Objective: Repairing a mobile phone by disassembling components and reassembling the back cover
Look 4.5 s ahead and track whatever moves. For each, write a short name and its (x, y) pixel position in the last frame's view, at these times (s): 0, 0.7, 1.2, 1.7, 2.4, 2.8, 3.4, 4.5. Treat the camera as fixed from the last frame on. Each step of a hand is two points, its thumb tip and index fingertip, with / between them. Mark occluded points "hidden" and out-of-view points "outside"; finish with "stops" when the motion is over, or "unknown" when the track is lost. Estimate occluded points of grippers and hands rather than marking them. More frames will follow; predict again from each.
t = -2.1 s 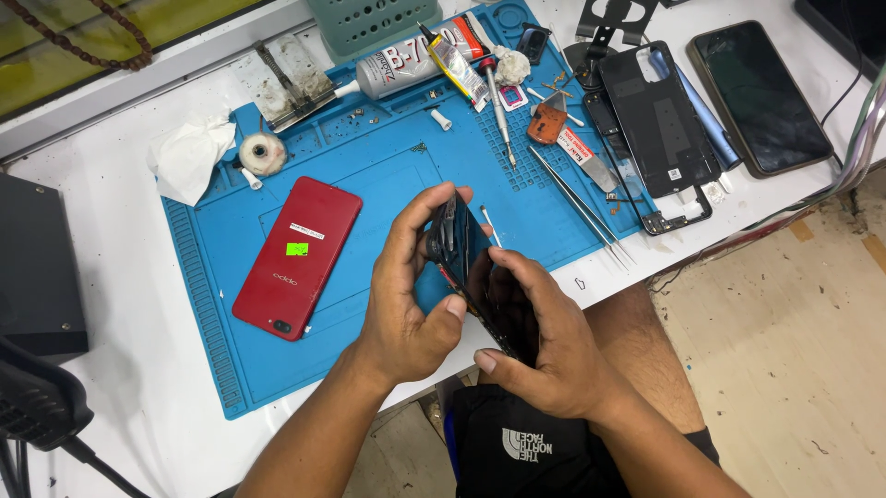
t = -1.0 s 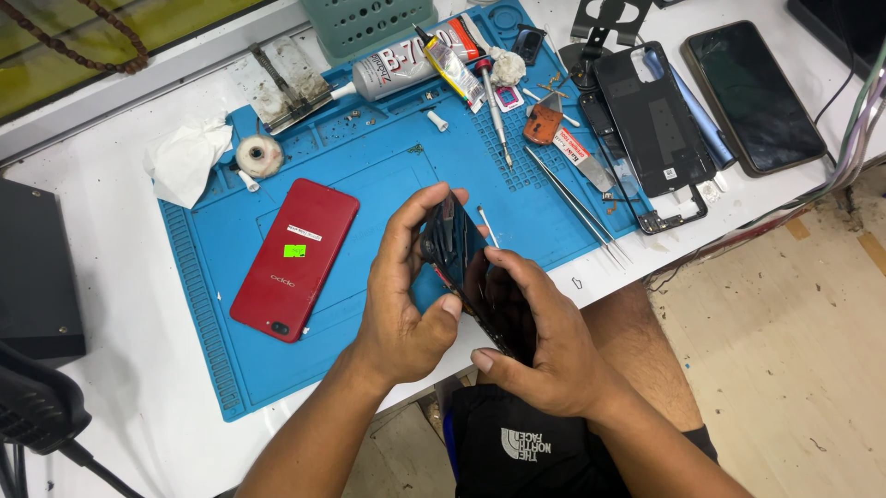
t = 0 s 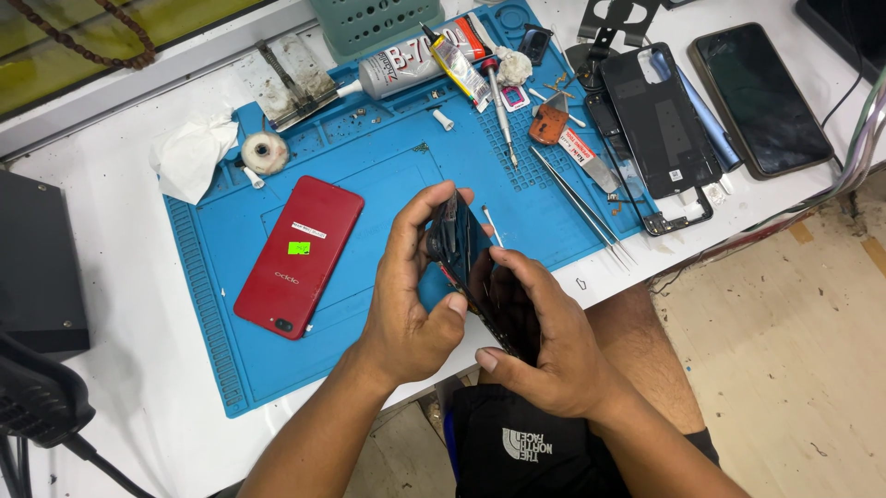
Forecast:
left hand: (465, 297)/(449, 190) (463, 300)/(452, 189) (459, 295)/(449, 194) (460, 292)/(447, 193) (459, 297)/(449, 192) (462, 294)/(449, 195) (461, 296)/(450, 192) (481, 270)/(499, 249)
right hand: (482, 353)/(499, 251) (482, 353)/(497, 251) (480, 351)/(497, 251) (480, 350)/(497, 250) (481, 352)/(498, 252) (481, 351)/(498, 251) (481, 352)/(498, 252) (525, 295)/(484, 284)

